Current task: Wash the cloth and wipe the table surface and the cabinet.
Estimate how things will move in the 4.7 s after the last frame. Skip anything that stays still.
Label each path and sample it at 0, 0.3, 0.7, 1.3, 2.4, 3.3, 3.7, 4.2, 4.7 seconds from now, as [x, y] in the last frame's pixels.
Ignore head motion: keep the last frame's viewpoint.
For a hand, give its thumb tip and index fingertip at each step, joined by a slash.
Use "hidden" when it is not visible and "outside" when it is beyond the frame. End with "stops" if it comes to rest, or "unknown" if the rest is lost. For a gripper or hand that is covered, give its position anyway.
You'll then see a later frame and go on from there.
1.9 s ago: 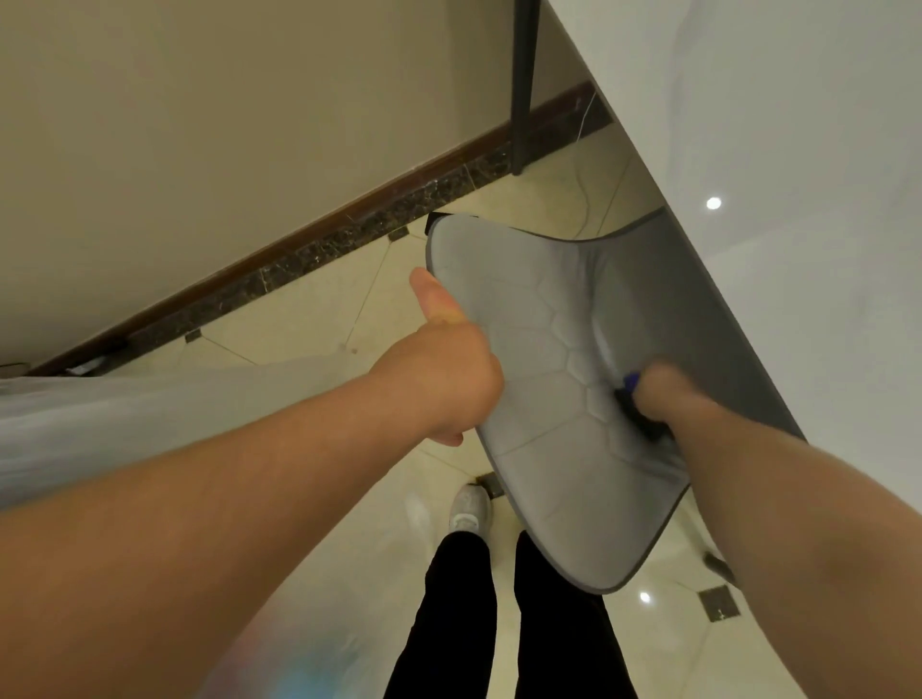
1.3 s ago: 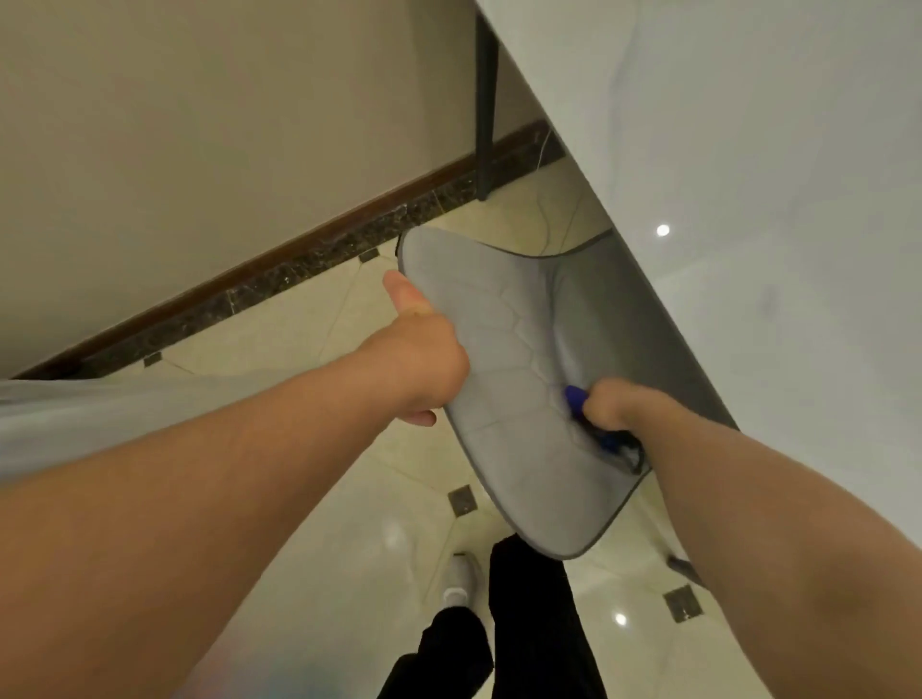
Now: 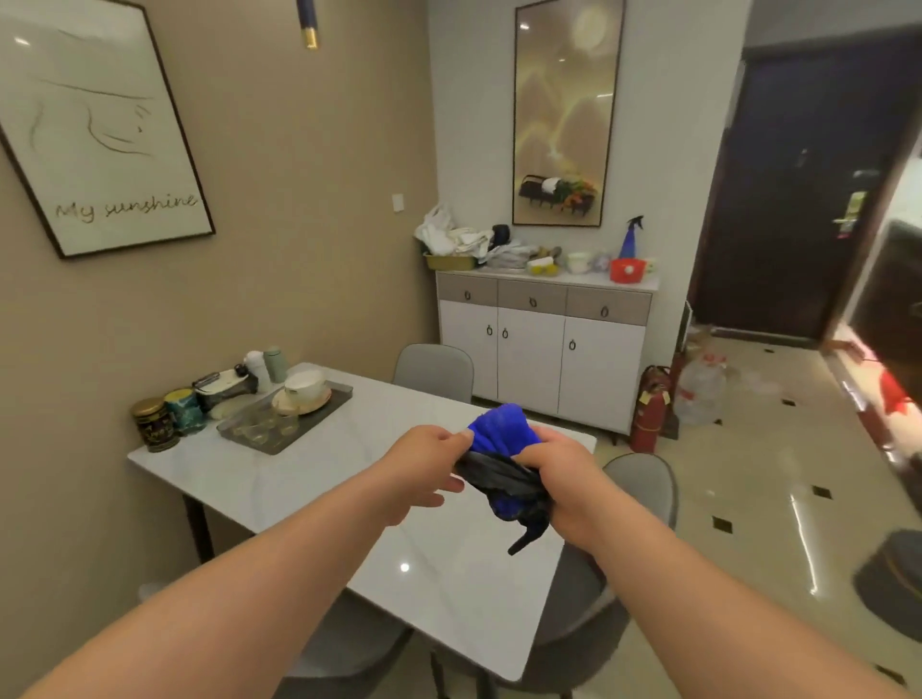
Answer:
blue cleaning cloth with dark grey backing: [507, 464] [765, 450] [846, 405] [796, 313] [690, 232] [651, 228] [638, 258] [634, 274] [635, 271]
left hand: [466, 431]/[471, 453] [728, 428]/[729, 439] [819, 389]/[813, 388] [770, 300]/[769, 293] [690, 201]/[694, 197] [645, 209]/[650, 206] [630, 256]/[630, 258] [633, 270]/[628, 272] [629, 268]/[629, 269]
right hand: [515, 467]/[498, 448] [777, 454]/[751, 434] [857, 412]/[831, 392] [807, 314]/[793, 300] [698, 223]/[695, 221] [654, 217]/[651, 214] [644, 254]/[641, 258] [634, 271]/[630, 270] [641, 269]/[636, 273]

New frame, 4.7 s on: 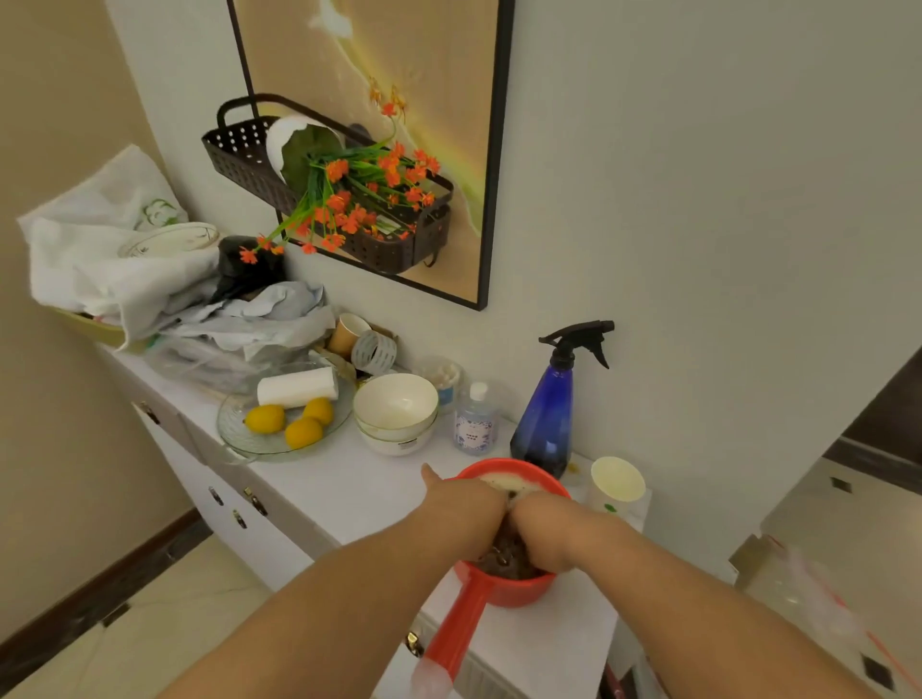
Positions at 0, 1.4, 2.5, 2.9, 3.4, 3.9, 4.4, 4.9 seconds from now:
blue cleaning cloth with dark grey backing: [506, 545] [502, 544] [540, 433] [530, 448] [540, 468] [537, 454] [538, 428] [560, 374]
left hand: [477, 549]/[493, 518] [471, 542]/[478, 521] [515, 446]/[508, 445] [502, 337]/[494, 359] [488, 289]/[484, 313] [552, 322]/[555, 352] [567, 454]/[529, 362] [531, 366]/[528, 341]
right hand: [529, 546]/[518, 534] [508, 535]/[502, 522] [587, 293]/[572, 300] [603, 331]/[575, 325] [571, 413]/[524, 360] [554, 356]/[528, 363] [570, 348]/[564, 310] [624, 360]/[611, 356]

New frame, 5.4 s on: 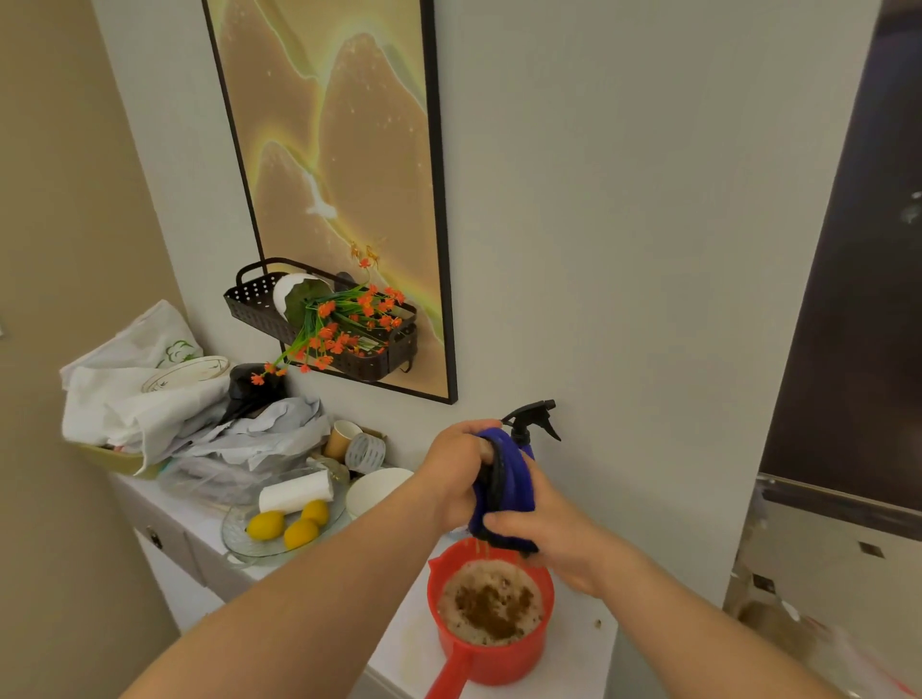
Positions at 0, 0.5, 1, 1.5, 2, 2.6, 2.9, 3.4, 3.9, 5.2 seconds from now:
blue cleaning cloth with dark grey backing: [504, 487] [493, 505] [479, 522] [476, 532] [501, 508] [488, 509] [492, 529] [499, 533] [497, 531] [533, 534]
left hand: [487, 466]/[503, 427] [483, 498]/[495, 455] [485, 479]/[472, 494] [480, 496]/[465, 503] [496, 490]/[490, 452] [469, 508]/[481, 482] [467, 532]/[471, 520] [495, 559]/[489, 537] [489, 562]/[490, 542] [525, 491]/[525, 495]
right hand: [482, 527]/[491, 455] [477, 533]/[473, 512] [490, 544]/[484, 543] [498, 545]/[485, 522] [501, 529]/[505, 510] [467, 556]/[490, 536] [496, 559]/[502, 556] [517, 535]/[509, 519] [516, 526]/[508, 512] [502, 544]/[516, 553]

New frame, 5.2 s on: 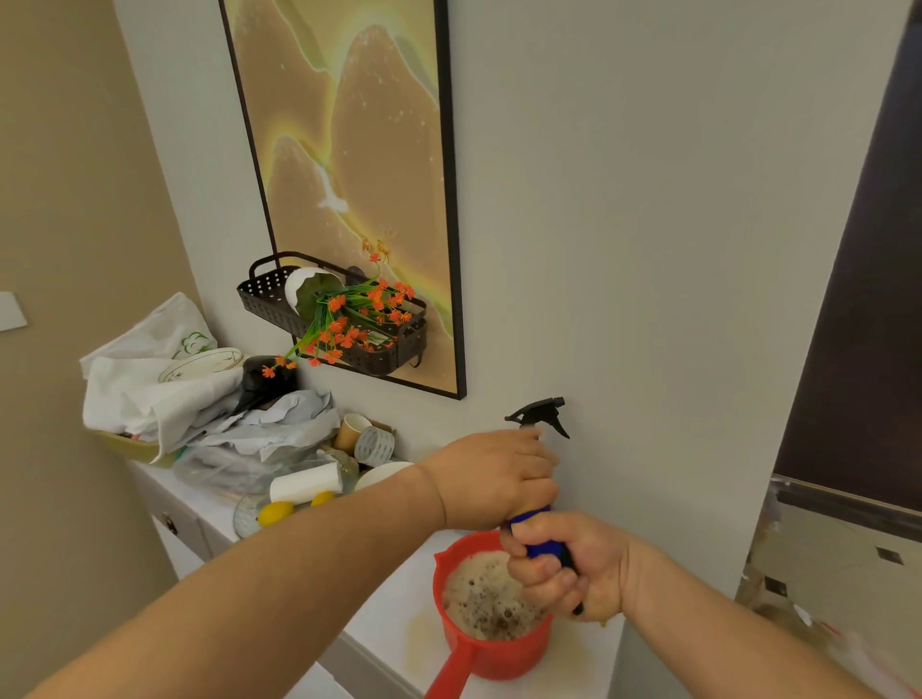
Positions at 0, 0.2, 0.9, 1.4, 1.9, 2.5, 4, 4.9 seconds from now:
blue cleaning cloth with dark grey backing: [539, 533] [533, 529] [503, 536] [491, 493] [496, 528] [495, 500] outside outside
left hand: [532, 490]/[532, 494] [509, 512]/[525, 496] [501, 544]/[492, 547] [504, 537]/[494, 527] [522, 553]/[505, 539] [501, 531]/[492, 528] outside/[784, 659] outside
right hand: [507, 543]/[521, 552] [507, 562]/[531, 550] [524, 526]/[514, 511] [508, 480]/[502, 468] [507, 501]/[504, 482] [510, 508]/[504, 480] outside outside

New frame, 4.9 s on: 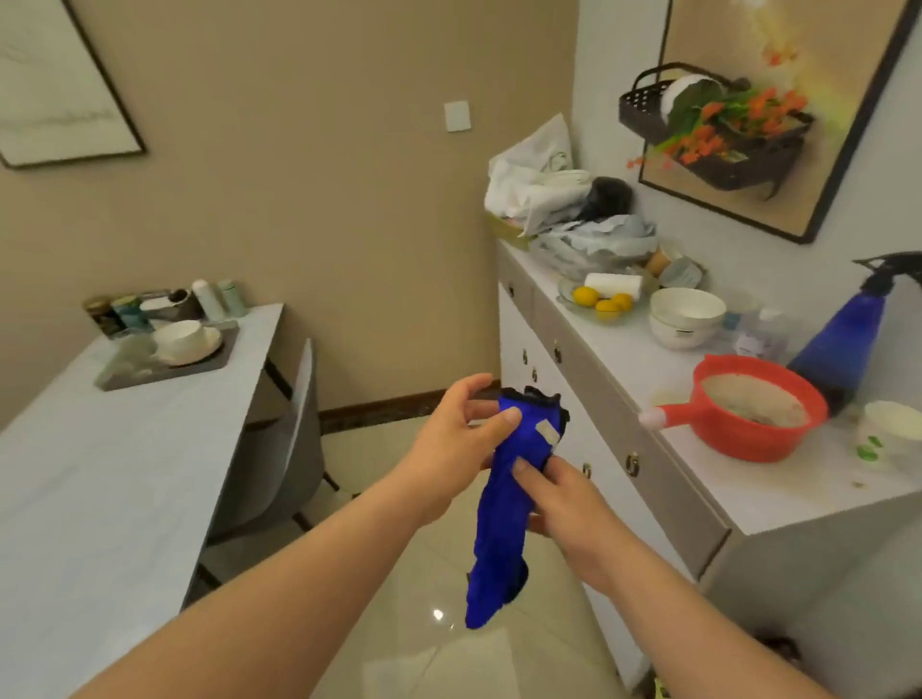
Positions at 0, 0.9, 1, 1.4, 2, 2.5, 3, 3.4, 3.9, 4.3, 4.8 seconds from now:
blue cleaning cloth with dark grey backing: [509, 497] [111, 549] [111, 544] [141, 526] [46, 512] [74, 616] [107, 593] [142, 524] [186, 443] [198, 407] [199, 393]
left hand: [518, 410]/[499, 378] [22, 530]/[47, 532] [22, 523]/[38, 529] [36, 527]/[19, 526] outside [21, 660]/[41, 627] [101, 590]/[101, 564] [140, 515]/[138, 500] [181, 435]/[174, 427] [194, 400]/[188, 392] [195, 386]/[190, 378]
right hand: [514, 458]/[500, 453] [160, 483]/[156, 500] [150, 492]/[160, 486] [206, 477]/[228, 472] [128, 465]/[127, 467] [110, 610]/[119, 597] [129, 572]/[160, 541] [156, 509]/[181, 481] [192, 430]/[207, 411] [202, 398]/[214, 381] [202, 385]/[213, 369]

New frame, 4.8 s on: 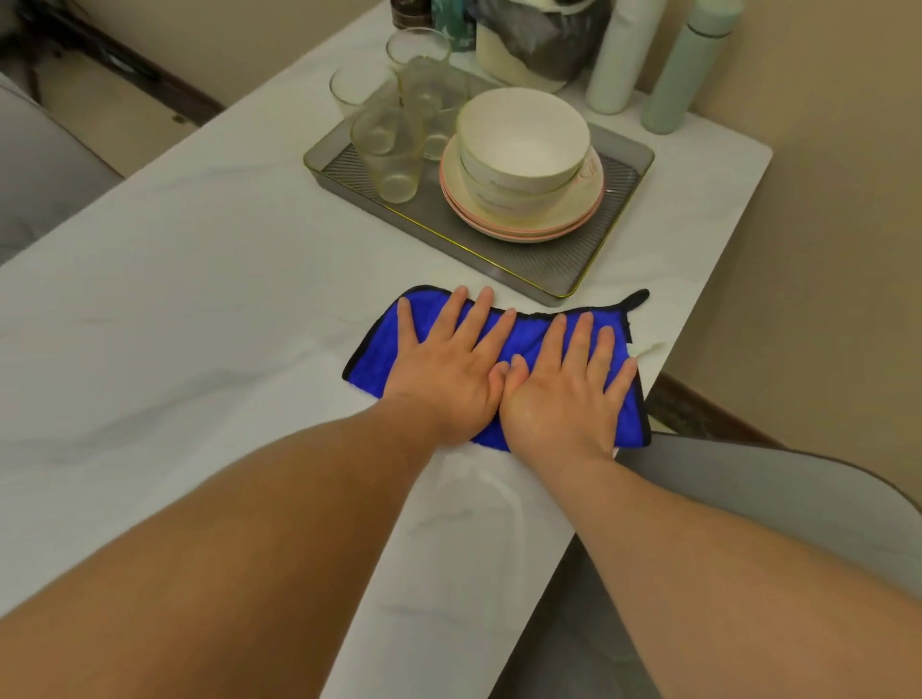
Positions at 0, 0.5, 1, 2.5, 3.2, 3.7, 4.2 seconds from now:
blue cleaning cloth with dark grey backing: [501, 368] [402, 398] [240, 276] [330, 670] [91, 648] outside outside
left hand: [508, 353]/[508, 303] [392, 395]/[370, 347] [218, 268]/[192, 236] [318, 688]/[269, 628] [50, 658]/[6, 610] outside outside
right hand: [521, 357]/[567, 315] [412, 378]/[431, 315] [240, 255]/[252, 211] [330, 641]/[325, 544] [78, 614]/[106, 516] outside outside

